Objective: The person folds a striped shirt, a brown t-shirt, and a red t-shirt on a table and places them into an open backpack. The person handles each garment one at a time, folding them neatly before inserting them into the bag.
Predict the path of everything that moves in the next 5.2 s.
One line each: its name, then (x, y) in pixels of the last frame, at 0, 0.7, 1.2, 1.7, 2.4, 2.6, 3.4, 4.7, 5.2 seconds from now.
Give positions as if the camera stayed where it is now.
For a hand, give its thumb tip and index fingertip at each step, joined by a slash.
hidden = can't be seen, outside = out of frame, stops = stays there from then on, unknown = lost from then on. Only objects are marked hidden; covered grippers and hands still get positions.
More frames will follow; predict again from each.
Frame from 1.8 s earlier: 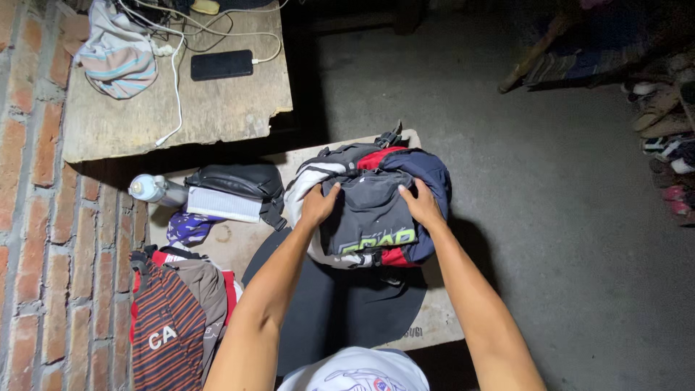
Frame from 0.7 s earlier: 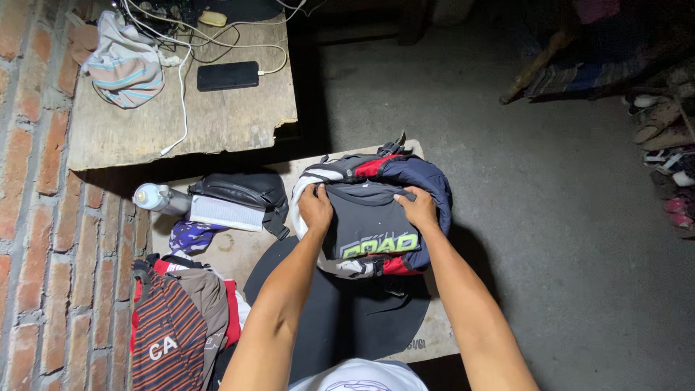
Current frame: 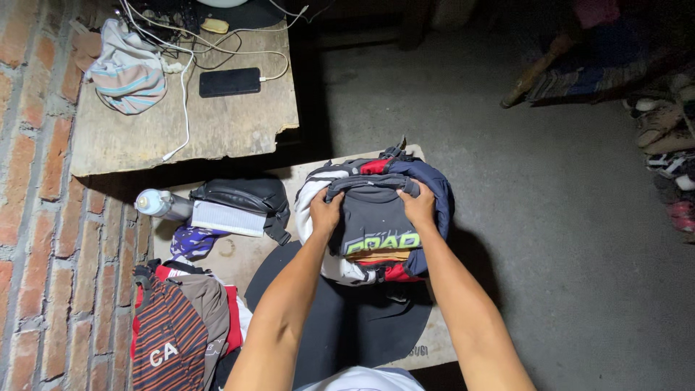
left hand: (341, 193)/(334, 189) (348, 185)/(330, 175) (356, 239)/(332, 208) (352, 238)/(329, 213) (347, 208)/(339, 186) (350, 279)/(343, 254) (323, 267)/(322, 262) (349, 272)/(342, 258) (340, 266)/(325, 270)
right hand: (399, 191)/(411, 180) (361, 221)/(369, 188) (364, 213)/(379, 185) (379, 215)/(402, 183) (407, 199)/(407, 186) (405, 253)/(416, 243) (431, 253)/(430, 247) (383, 218)/(406, 193) (345, 240)/(362, 203)

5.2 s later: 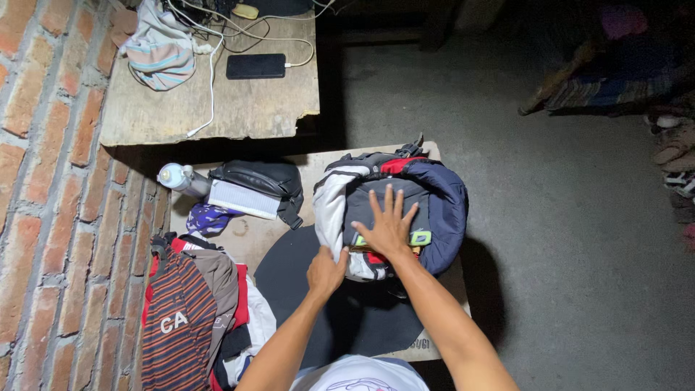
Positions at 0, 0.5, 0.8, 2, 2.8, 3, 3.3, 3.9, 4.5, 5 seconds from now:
dark gray t-shirt with green lettering: (389, 214) (394, 212) (400, 213) (378, 224) stops
orange and navy striped shirt: (179, 315) (179, 315) (179, 315) (179, 315) (179, 330) (187, 320) (189, 316) (188, 321) (194, 332) (186, 343)
left hand: (347, 251)/(332, 255) (338, 230)/(336, 228) (344, 233)/(341, 231) (294, 320)/(290, 322) (201, 289)/(185, 289) (196, 282)/(171, 284) (195, 282)/(169, 288) (194, 280)/(189, 280) (200, 304)/(200, 300) (220, 294)/(215, 288)
right hand: (354, 226)/(373, 192) (348, 227)/(367, 191) (349, 225)/(354, 193) (371, 307)/(371, 287) (375, 327)/(383, 313) (377, 329)/(385, 316) (374, 330)/(384, 316) (357, 318)/(365, 301) (228, 266)/(235, 264) (222, 251)/(214, 249)

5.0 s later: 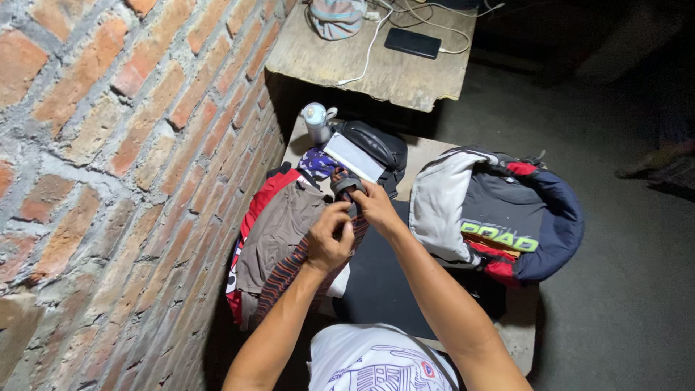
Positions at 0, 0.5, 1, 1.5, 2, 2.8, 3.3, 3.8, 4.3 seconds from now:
orange and navy striped shirt: (315, 250) (378, 225) (413, 186) (406, 180) (407, 180) (400, 203) (461, 197) (412, 196) (397, 195)
left hand: (348, 223)/(346, 216) (380, 181)/(393, 172) (372, 116)/(375, 116) (353, 97)/(354, 100) (348, 91)/(350, 85) (367, 65)/(374, 58) (394, 71)/(385, 77) (376, 76)/(382, 68) (356, 84)/(369, 81)
right hand: (350, 191)/(342, 188) (413, 152)/(406, 143) (487, 116)/(474, 118) (488, 168)/(486, 163) (494, 177)/(502, 183) (417, 258)/(416, 247) (544, 212)/(535, 203) (443, 282)/(433, 253) (459, 275)/(440, 262)

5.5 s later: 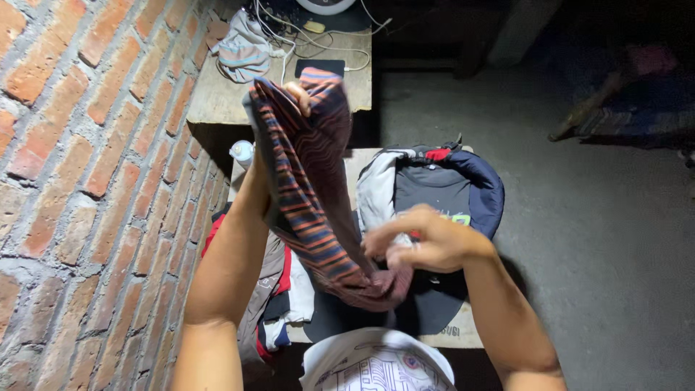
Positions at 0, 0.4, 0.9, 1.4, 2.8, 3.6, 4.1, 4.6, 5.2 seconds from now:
orange and navy striped shirt: (315, 190) (317, 157) (288, 170) (273, 193) (445, 210) (408, 198) (406, 201) (413, 194) (403, 206)
left hand: (282, 104)/(297, 114) (274, 107)/(290, 113) (241, 124)/(260, 122) (231, 143)/(250, 134) (308, 178)/(311, 146) (336, 148)/(335, 133) (338, 155)/(335, 143) (336, 157)/(331, 145) (332, 178)/(330, 173)
right hand: (395, 263)/(378, 245) (379, 193)/(394, 151) (359, 194)/(366, 162) (345, 226)/(338, 226) (610, 180)/(617, 177) (510, 146)/(507, 138) (493, 132)/(491, 131) (489, 106)/(486, 100) (468, 171)/(472, 167)

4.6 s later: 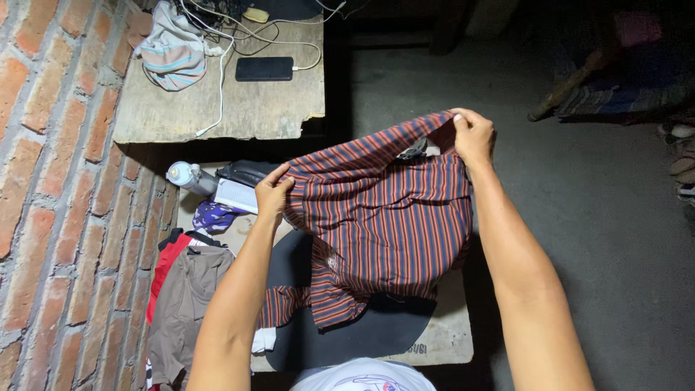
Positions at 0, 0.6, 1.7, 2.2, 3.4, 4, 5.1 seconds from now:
orange and navy striped shirt: (380, 217) (374, 221) (370, 214) (377, 212) (369, 235) (361, 233) (368, 241)
left hand: (293, 179)/(288, 165) (295, 196)/(293, 190) (259, 160)/(260, 153) (263, 160)/(261, 152) (278, 220)/(276, 211) (288, 238)/(286, 210) (267, 213)/(292, 209)
right hand: (458, 116)/(454, 109) (442, 179)/(446, 173) (493, 157)/(496, 149) (513, 134)/(513, 126) (465, 184)/(468, 178) (340, 180)/(343, 164) (335, 162)/(330, 163)

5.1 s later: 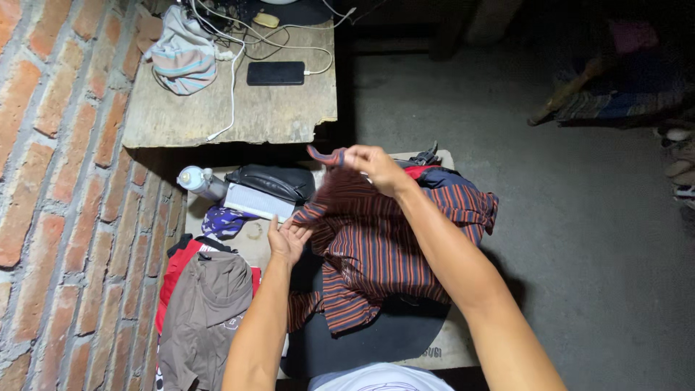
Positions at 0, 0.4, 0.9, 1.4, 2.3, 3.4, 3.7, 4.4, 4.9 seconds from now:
left hand: (275, 216)/(300, 212) (284, 202)/(293, 198) (277, 200)/(281, 202) (275, 209)/(274, 202) (282, 217)/(281, 196) (284, 210)/(282, 203) (282, 208)/(282, 207) (282, 208)/(282, 206) (358, 242)/(342, 238)
right hand: (348, 164)/(343, 165) (350, 294)/(349, 294) (465, 211)/(464, 210) (507, 182)/(508, 197) (304, 237)/(304, 226) (466, 193)/(471, 193) (441, 184)/(453, 178) (506, 217)/(506, 210) (486, 233)/(482, 230)

